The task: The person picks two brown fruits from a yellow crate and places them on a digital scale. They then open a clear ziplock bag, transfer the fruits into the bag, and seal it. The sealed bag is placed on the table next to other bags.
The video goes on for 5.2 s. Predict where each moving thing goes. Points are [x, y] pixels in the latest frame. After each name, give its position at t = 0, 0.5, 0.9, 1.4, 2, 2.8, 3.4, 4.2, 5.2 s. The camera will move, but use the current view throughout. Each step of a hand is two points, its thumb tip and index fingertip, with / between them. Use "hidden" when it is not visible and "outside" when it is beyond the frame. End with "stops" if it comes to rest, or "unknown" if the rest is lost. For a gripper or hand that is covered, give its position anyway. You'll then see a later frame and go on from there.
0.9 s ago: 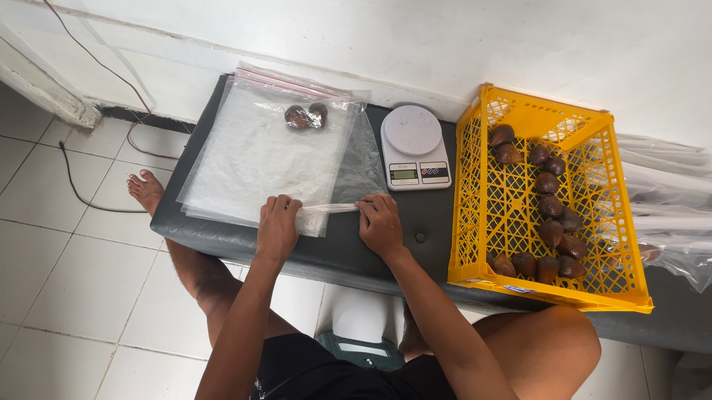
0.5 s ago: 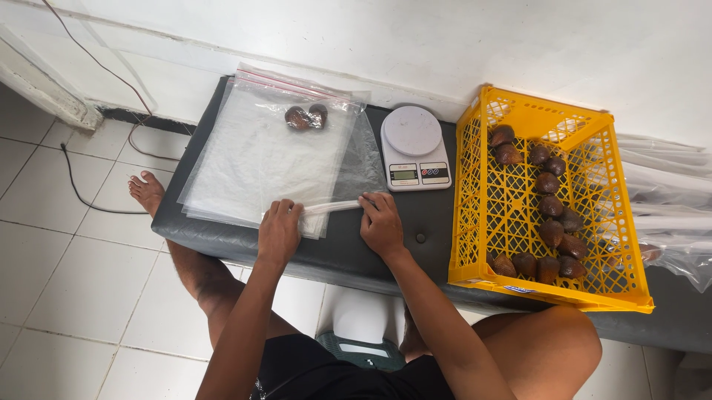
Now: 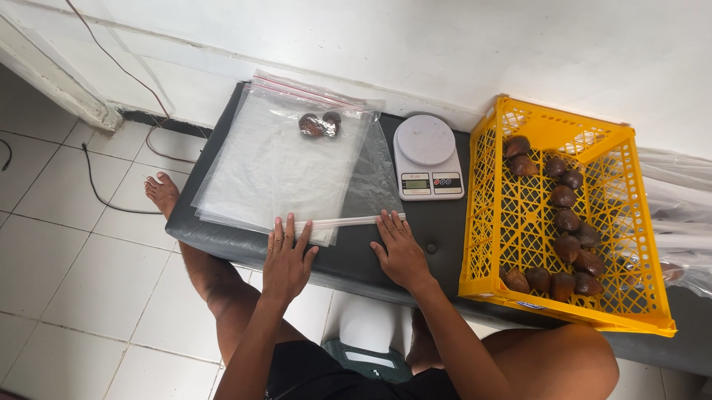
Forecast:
left hand: [318, 246]/[310, 223] [310, 237]/[304, 225] [301, 225]/[299, 227] [307, 228]/[312, 222] [307, 216]/[309, 210] stops
right hand: [372, 243]/[377, 220] [388, 229]/[379, 220] [386, 214]/[382, 219] [383, 215]/[375, 214] [381, 205]/[376, 206] stops

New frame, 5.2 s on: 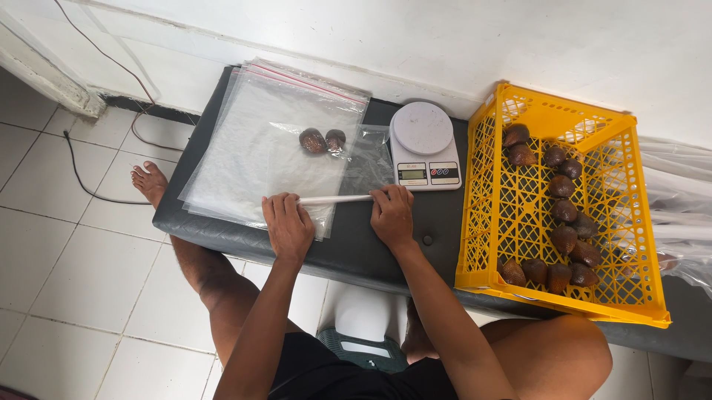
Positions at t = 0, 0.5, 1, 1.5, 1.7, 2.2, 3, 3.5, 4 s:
clear ziplock bag with two brown fruits: [332, 163] [331, 165] [332, 168] [333, 169] [333, 170] [332, 171] [334, 178] stops
right hand: [377, 197]/[371, 196] [379, 201]/[372, 197] [379, 197]/[374, 194] [381, 196]/[375, 195] [381, 196]/[376, 195] [379, 195]/[373, 196] [372, 197]/[370, 197] [370, 200]/[371, 197] [344, 194]/[339, 193]

